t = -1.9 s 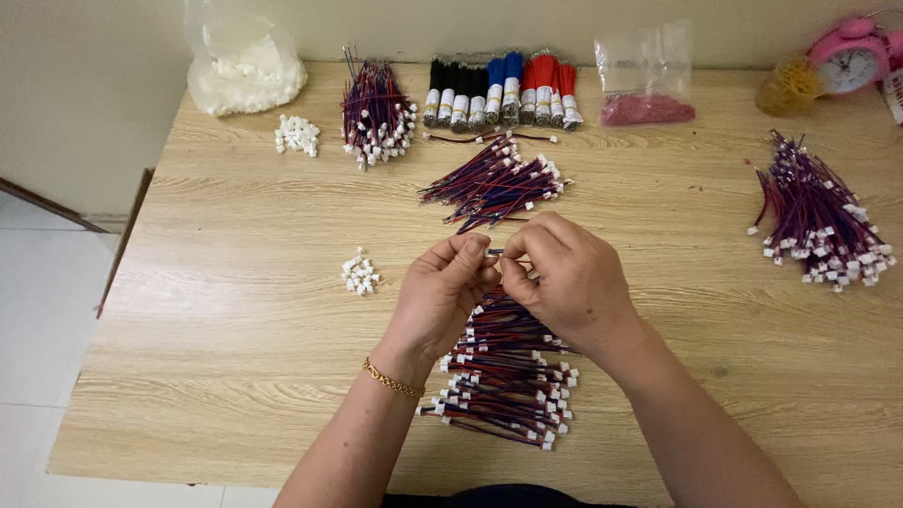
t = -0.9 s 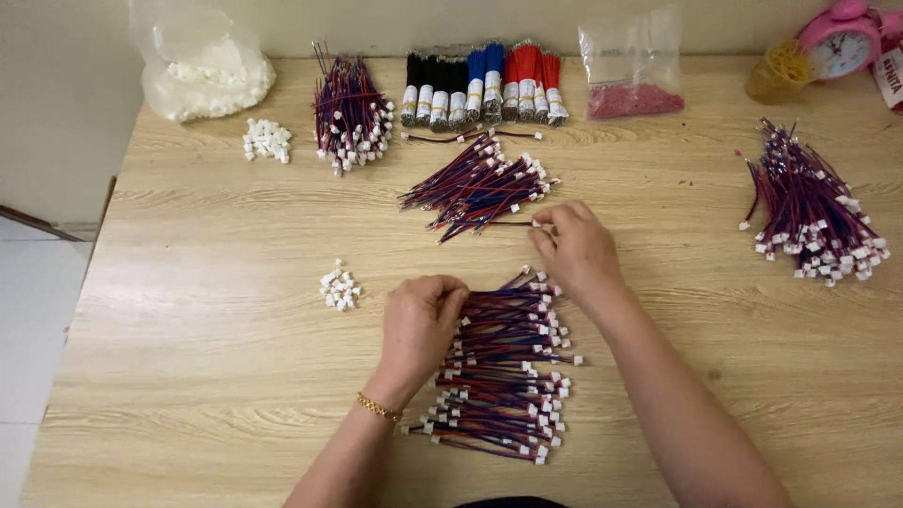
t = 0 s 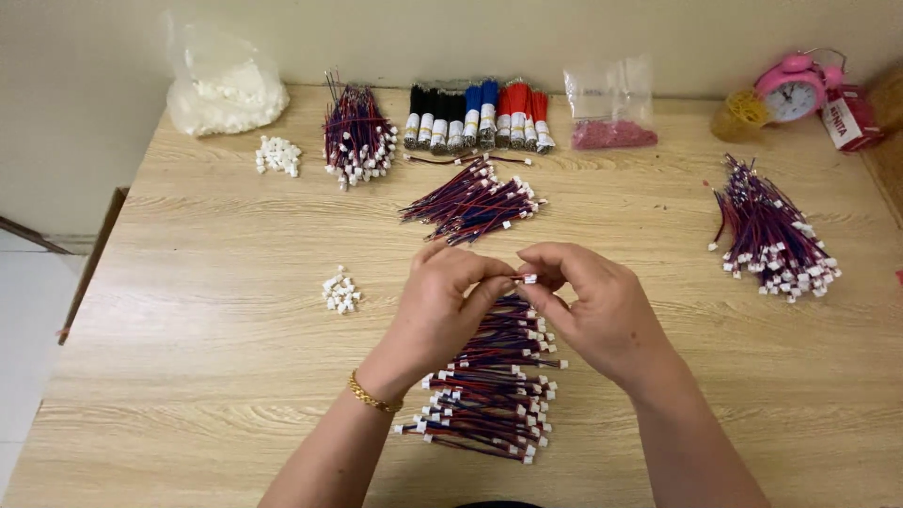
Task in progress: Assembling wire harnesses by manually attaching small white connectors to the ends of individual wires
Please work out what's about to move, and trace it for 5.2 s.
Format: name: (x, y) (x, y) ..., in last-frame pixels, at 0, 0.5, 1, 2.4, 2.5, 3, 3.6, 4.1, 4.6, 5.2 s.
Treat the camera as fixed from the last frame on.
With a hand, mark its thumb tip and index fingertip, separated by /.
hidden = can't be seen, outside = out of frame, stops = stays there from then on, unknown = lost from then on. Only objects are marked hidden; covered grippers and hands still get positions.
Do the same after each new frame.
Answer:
red and blue wire harness: (494, 279) (505, 278) (506, 285) (504, 281) (504, 279) (501, 279) (511, 286) (511, 285) (507, 292) (507, 284)
small white connector: hidden hidden hidden hidden hidden (366, 256) (469, 277) stops
left hand: (510, 284)/(511, 274) (461, 286)/(466, 292) (470, 288)/(476, 295) (385, 276)/(385, 255) (345, 267)/(336, 252) (367, 260)/(365, 257) (456, 268)/(466, 264) stops
right hand: (527, 290)/(523, 259) (530, 281)/(535, 245) (482, 286)/(479, 290) (479, 283)/(479, 283) (479, 280)/(478, 282) (474, 284)/(477, 284) (486, 286)/(492, 288) (484, 282)/(493, 284) (484, 284)/(492, 292) (482, 279)/(485, 286)

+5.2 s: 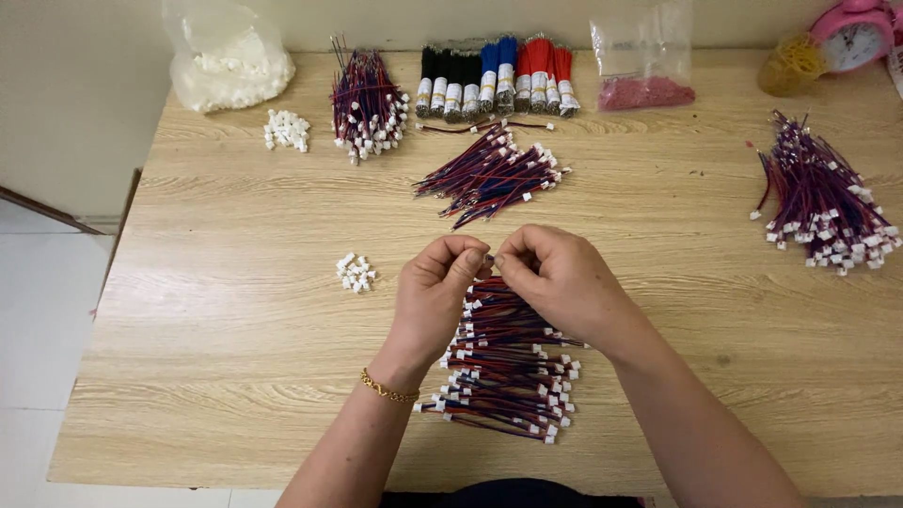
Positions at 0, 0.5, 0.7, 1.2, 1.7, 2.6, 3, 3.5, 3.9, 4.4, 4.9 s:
red and blue wire harness: (528, 264) (525, 254) (522, 254) (518, 260) (522, 264) (504, 276) (514, 282) hidden hidden hidden hidden
red and blue wire harness: (491, 209) (491, 209) (491, 209) (491, 209) (491, 209) (491, 209) (491, 209) (499, 219) (507, 261) (508, 277) (521, 249)
small white connector: (488, 258) (479, 239) (480, 241) (482, 244) (483, 248) hidden hidden hidden hidden hidden hidden
left hand: (476, 249)/(484, 247) (472, 229)/(479, 227) (469, 228)/(479, 227) (470, 234)/(482, 231) (475, 238)/(483, 235) (475, 266)/(477, 267) (487, 289)/(487, 288) (474, 256)/(475, 239) (521, 259)/(536, 255) (516, 273)/(519, 272) (468, 262)/(475, 260)
right hand: (500, 259)/(504, 267) (494, 249)/(483, 244) (498, 259)/(493, 259) (497, 255)/(501, 264) (502, 252)/(514, 261) (500, 263)/(504, 250) (535, 216)/(540, 205) (535, 231)/(539, 219) (536, 263)/(535, 260) (542, 269)/(541, 245) (574, 227)/(594, 200)

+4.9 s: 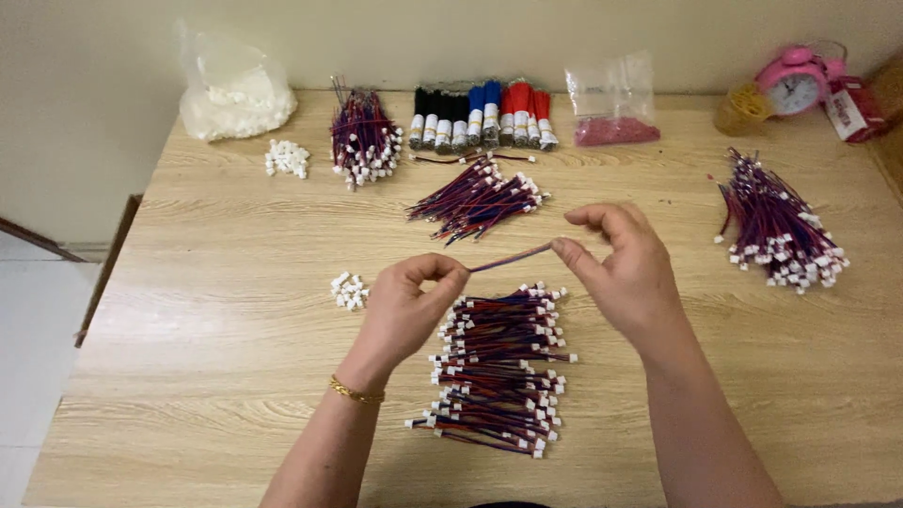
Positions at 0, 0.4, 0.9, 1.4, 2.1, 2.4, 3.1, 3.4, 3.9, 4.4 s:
red and blue wire harness: (508, 260) (512, 271) (506, 266) (511, 283) (497, 275) (505, 272) (529, 293) (529, 292) (521, 291) (513, 277)
small white connector: hidden hidden hidden hidden hidden (391, 255) (483, 284) (484, 284) (486, 286) (484, 273)
left hand: (459, 273)/(466, 272) (481, 277)/(486, 281) (467, 267)/(468, 266) (478, 283)/(478, 282) (361, 280)/(350, 282) (388, 255)/(389, 252) (474, 284)/(483, 272) (473, 284)/(484, 271) (477, 284)/(484, 275) (479, 268)/(487, 262)
right hand: (555, 241)/(572, 217) (495, 268)/(495, 274) (491, 266)/(490, 269) (493, 282)/(490, 281) (475, 276)/(474, 280) (481, 271)/(484, 275) (503, 288)/(507, 293) (503, 285)/(509, 292) (495, 285)/(501, 292) (491, 268)/(498, 275)

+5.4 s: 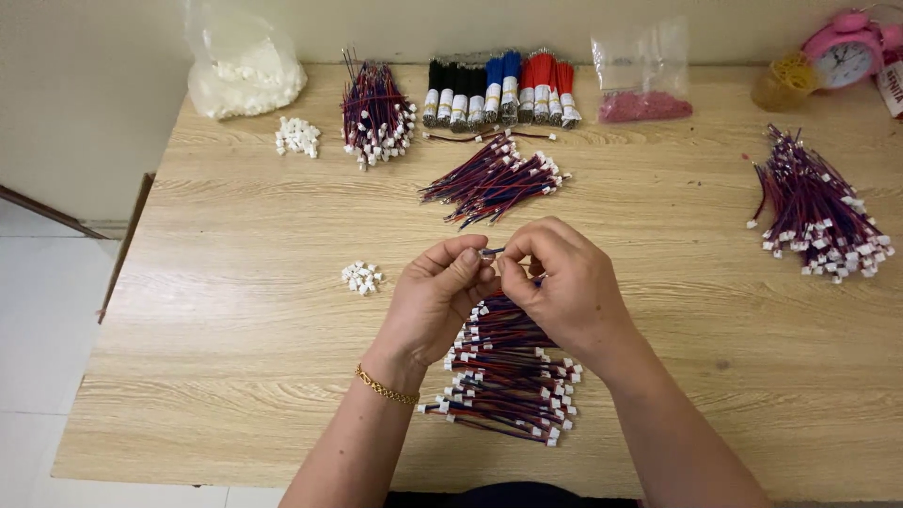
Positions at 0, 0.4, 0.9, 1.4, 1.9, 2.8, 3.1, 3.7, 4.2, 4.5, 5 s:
red and blue wire harness: hidden hidden hidden (518, 193) (535, 212) (551, 246) (527, 248) (534, 255) (519, 249) (516, 272) (524, 260)
left hand: (474, 251)/(484, 241) (477, 254)/(485, 243) (477, 274)/(485, 268) (477, 269)/(480, 259) (552, 220)/(555, 204) (485, 263)/(492, 264) (488, 264)/(496, 267) (477, 252)/(485, 250) (475, 250)/(479, 249) (474, 272)/(478, 270) (383, 290)/(378, 273)
right hand: (501, 256)/(510, 264) (505, 251)/(512, 262) (528, 239)/(526, 234) (558, 189)/(555, 179) (562, 208)/(552, 194) (617, 243)/(622, 202) (556, 244)/(556, 224) (509, 259)/(510, 263) (507, 249)/(501, 230) (497, 271)/(493, 272) (498, 262)/(497, 261)

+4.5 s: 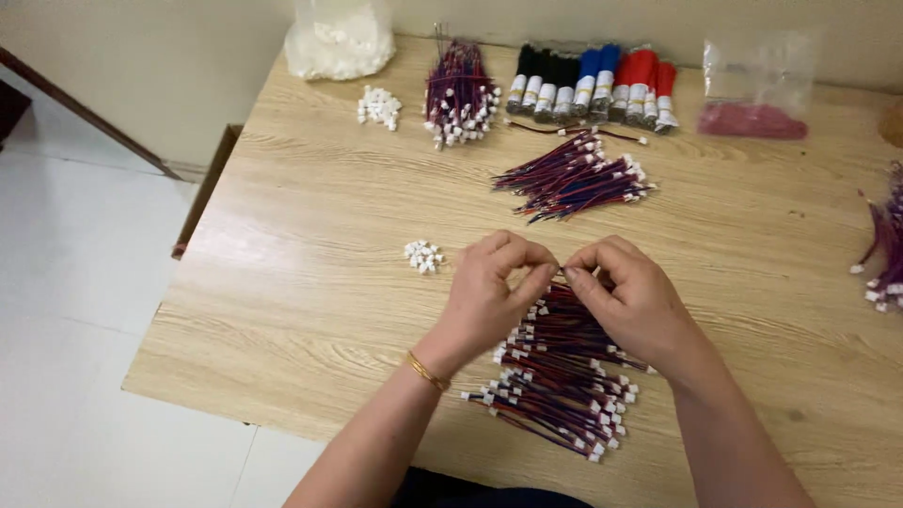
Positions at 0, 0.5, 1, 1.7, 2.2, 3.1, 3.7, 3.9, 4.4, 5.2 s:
red and blue wire harness: (594, 274) (600, 262) (602, 269) (616, 282) (616, 284) (606, 274) (606, 283) (596, 285) (588, 277) hidden
red and blue wire harness: hidden hidden hidden hidden hidden hidden hidden hidden (604, 196) (652, 218)
small white connector: hidden (440, 257) (472, 237) (564, 264) (569, 271) (560, 258) (571, 266) (564, 267) hidden hidden
left hand: (550, 266)/(554, 265) (443, 269)/(441, 251) (473, 242)/(475, 235) (556, 266)/(563, 255) (566, 272)/(570, 260) (554, 256)/(561, 247) (564, 266)/(570, 258) (560, 266)/(564, 257) (542, 280)/(545, 277) (668, 232)/(677, 204)
right hand: (572, 269)/(567, 269) (572, 260)/(570, 259) (573, 269)/(573, 269) (589, 276)/(597, 281) (592, 279)/(600, 288) (586, 263)/(592, 272) (589, 268)/(603, 279) (577, 270)/(585, 277) (654, 191)/(654, 184) (680, 234)/(675, 221)

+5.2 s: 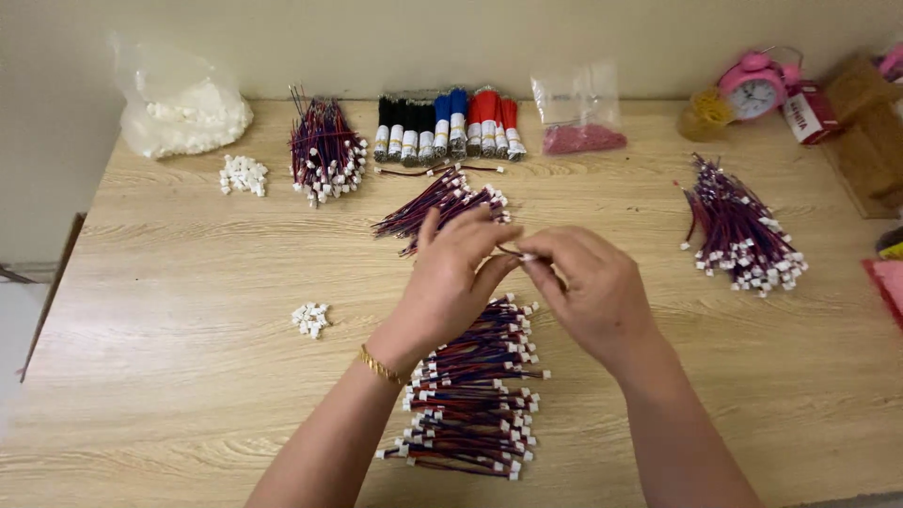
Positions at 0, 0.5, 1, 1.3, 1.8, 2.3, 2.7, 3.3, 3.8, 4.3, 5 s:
red and blue wire harness: (501, 250) (490, 280) (481, 295) (488, 299) (489, 298) (483, 301) (485, 299) (491, 297) (467, 306) (458, 293) (484, 296)
left hand: (517, 259)/(520, 233) (435, 288)/(436, 291) (440, 299)/(446, 300) (451, 298)/(455, 295) (445, 286)/(447, 284) (439, 282)/(446, 289) (434, 282)/(445, 287) (431, 284)/(439, 284) (418, 297)/(425, 295) (329, 319)/(321, 308) (424, 282)/(436, 279)
right hand: (525, 260)/(517, 250) (547, 283)/(545, 263) (462, 298)/(466, 297) (467, 303)/(471, 304) (464, 295)/(468, 298) (465, 290)/(468, 296) (463, 290)/(465, 294) (468, 288)/(466, 293) (443, 301)/(441, 303) (432, 292)/(434, 298) (459, 296)/(460, 300)

